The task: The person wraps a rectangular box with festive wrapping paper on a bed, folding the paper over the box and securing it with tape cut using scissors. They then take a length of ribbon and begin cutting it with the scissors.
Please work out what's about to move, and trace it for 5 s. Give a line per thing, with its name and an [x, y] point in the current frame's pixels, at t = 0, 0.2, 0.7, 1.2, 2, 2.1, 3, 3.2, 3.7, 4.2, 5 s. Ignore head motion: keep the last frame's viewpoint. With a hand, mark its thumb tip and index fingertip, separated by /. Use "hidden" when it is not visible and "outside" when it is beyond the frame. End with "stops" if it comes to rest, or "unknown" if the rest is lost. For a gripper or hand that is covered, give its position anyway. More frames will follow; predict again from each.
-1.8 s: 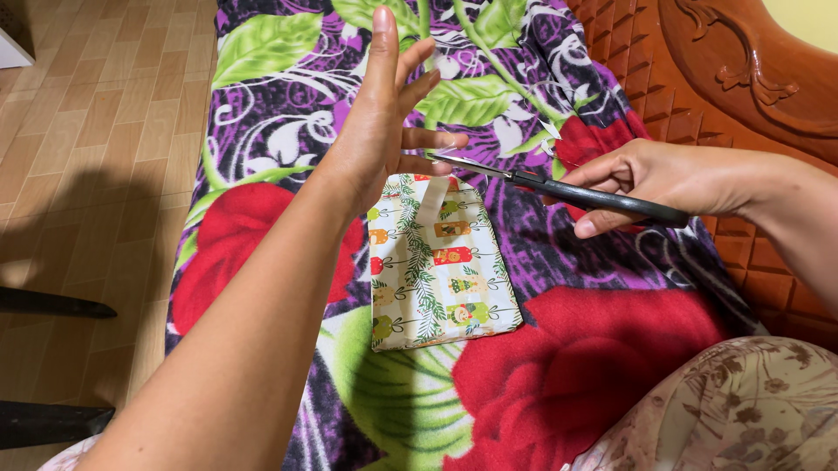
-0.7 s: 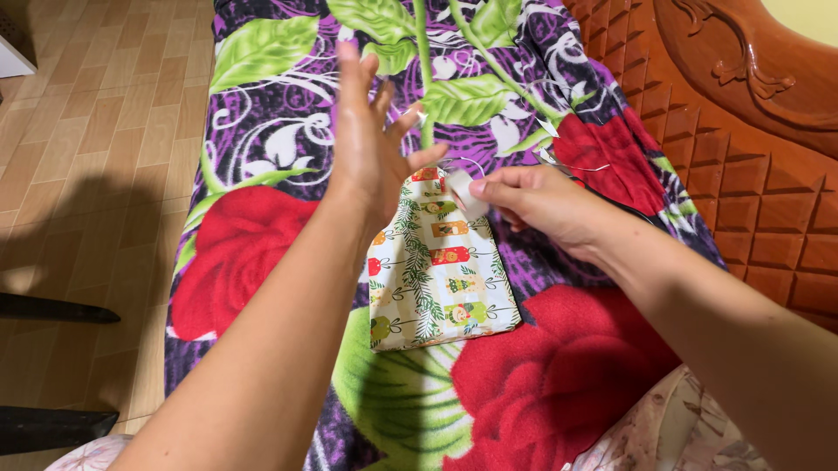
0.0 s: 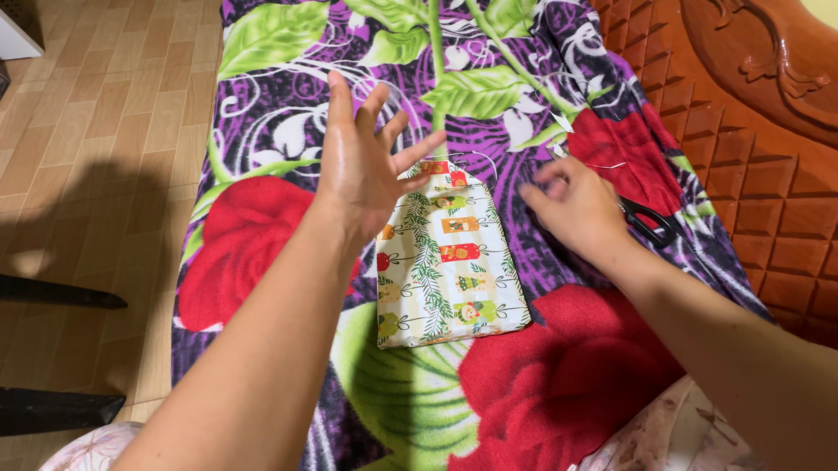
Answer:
box wrapped in festive paper: [449, 264] [449, 264] [449, 264] [450, 260] [452, 226] [455, 228] [451, 230] [457, 219] [451, 209] [449, 200] [456, 194]
left hand: [330, 76]/[380, 86] [355, 64]/[396, 75] [378, 115]/[367, 92] [375, 181]/[352, 147] [388, 89]/[396, 102] [418, 119]/[379, 114] [404, 136]/[364, 94] [409, 116]/[359, 83] [432, 156]/[368, 89] [419, 153]/[359, 94] [422, 153]/[360, 101]
right hand: [524, 193]/[546, 182] [478, 143]/[465, 159] [470, 154]/[469, 154] [483, 179]/[492, 138] [520, 131]/[518, 82] [534, 129]/[521, 81] [494, 165]/[516, 123] [496, 144]/[522, 93] [493, 131]/[527, 83] [504, 115]/[570, 41] [447, 155]/[456, 164]

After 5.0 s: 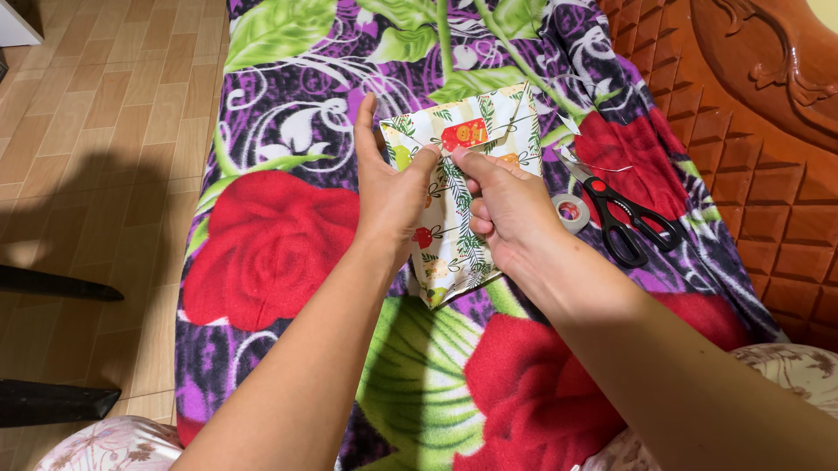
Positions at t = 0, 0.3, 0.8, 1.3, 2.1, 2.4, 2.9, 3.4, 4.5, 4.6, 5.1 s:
left hand: [433, 151]/[371, 95] [434, 151]/[374, 94] [435, 150]/[374, 93] [435, 151]/[370, 96] [450, 142]/[361, 72] [476, 148]/[418, 50] [474, 149]/[427, 59] [456, 145]/[407, 70] [467, 137]/[462, 130] stops
right hand: [459, 153]/[466, 163] [459, 153]/[472, 171] [456, 152]/[465, 166] [453, 153]/[458, 171] [497, 126]/[502, 133] [464, 65]/[462, 36] [443, 70]/[444, 79] [453, 65]/[457, 66] [500, 152]/[488, 158] [498, 153]/[486, 159] [492, 152]/[481, 160]

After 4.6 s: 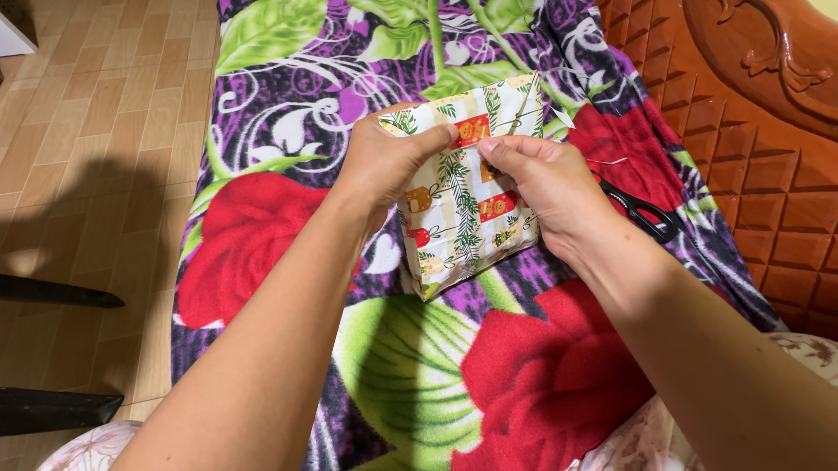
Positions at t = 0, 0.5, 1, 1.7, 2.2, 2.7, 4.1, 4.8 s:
box wrapped in festive paper: [467, 183] [466, 185] [466, 185] [471, 186] [472, 199] [472, 203] [479, 192] [476, 199]
left hand: [453, 133]/[448, 122] [453, 133]/[447, 123] [454, 134]/[448, 125] [450, 139]/[389, 49] [448, 141]/[402, 29] [441, 152]/[410, 37] [455, 145]/[450, 168] [447, 142]/[453, 152]
right hand: [486, 146]/[475, 152] [480, 146]/[470, 154] [471, 136]/[482, 166] [531, 55]/[531, 42] [457, 85]/[456, 91] [456, 105]/[448, 95] [465, 121]/[478, 28] [474, 149]/[472, 171]

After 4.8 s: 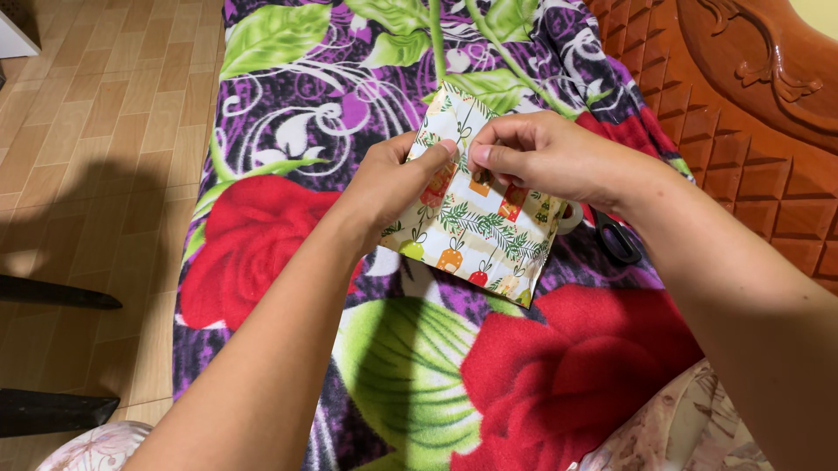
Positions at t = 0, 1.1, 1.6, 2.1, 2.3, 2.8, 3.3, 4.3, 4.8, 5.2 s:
box wrapped in festive paper: [478, 203] [466, 205] [475, 203] [476, 198] [478, 197] [485, 202] [487, 225] stops
roll of clear tape: [567, 215] [567, 215] [567, 215] [567, 215] [567, 215] [567, 215] [567, 215] [507, 169] [468, 201] [481, 211]
left hand: [450, 147]/[455, 157] [459, 144]/[459, 155] [451, 150]/[445, 162] [441, 121]/[442, 151] [430, 105]/[439, 149] [472, 225]/[448, 181] [487, 254]/[443, 199] [477, 155]/[478, 142] [461, 111]/[468, 111] [453, 74]/[473, 90]
right hand: [476, 154]/[474, 176] [462, 157]/[481, 175] [472, 176]/[517, 188] [503, 171]/[505, 153] [509, 169]/[505, 165] [527, 194]/[516, 200] [595, 182]/[583, 182] [512, 198]/[508, 172] [474, 188]/[463, 210] [486, 170]/[473, 220]

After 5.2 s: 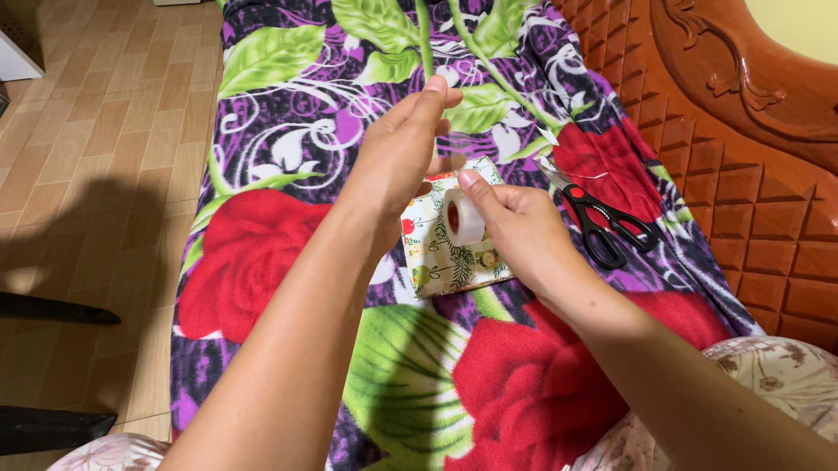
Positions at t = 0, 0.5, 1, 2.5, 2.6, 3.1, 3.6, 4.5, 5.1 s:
black-handled scissors: [588, 208] [588, 208] [588, 208] [588, 208] [588, 208] [583, 217] [598, 141] [570, 164] [574, 179]
roll of clear tape: [463, 216] [467, 218] [467, 213] [481, 221] [468, 204] [447, 203] [434, 215] [433, 226] [442, 218]
left hand: [433, 87]/[455, 102] [427, 84]/[453, 100] [428, 72]/[462, 95] [425, 53]/[465, 84] [428, 50]/[463, 77] [381, 23]/[453, 86] [389, 30]/[453, 106] [405, 40]/[461, 115] [396, 35]/[459, 94]
right hand: [469, 177]/[459, 226] [479, 186]/[465, 226] [483, 183]/[468, 222] [491, 178]/[487, 222] [512, 178]/[505, 215] [606, 241]/[609, 216] [614, 185]/[613, 152] [617, 206]/[586, 167] [615, 220]/[577, 183]

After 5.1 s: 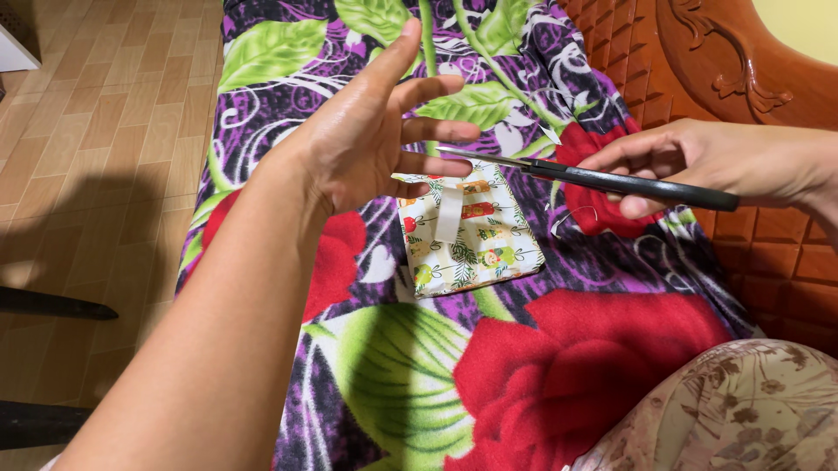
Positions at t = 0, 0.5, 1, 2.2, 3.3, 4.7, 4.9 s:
black-handled scissors: [585, 177] [604, 174] [601, 153] [594, 143] hidden [610, 208] [610, 208]
roll of clear tape: [448, 215] [437, 193] [435, 149] [438, 165] [500, 205] hidden [586, 226]
left hand: [404, 25]/[467, 87] [395, 26]/[437, 58] outside outside [435, 47]/[440, 30] [383, 119]/[360, 101] [375, 163]/[360, 153]
right hand: [624, 218]/[585, 180] [638, 218]/[603, 174] [643, 201]/[607, 146] [654, 181]/[607, 138] [504, 218]/[513, 223] [499, 198]/[530, 152] [491, 214]/[544, 168]

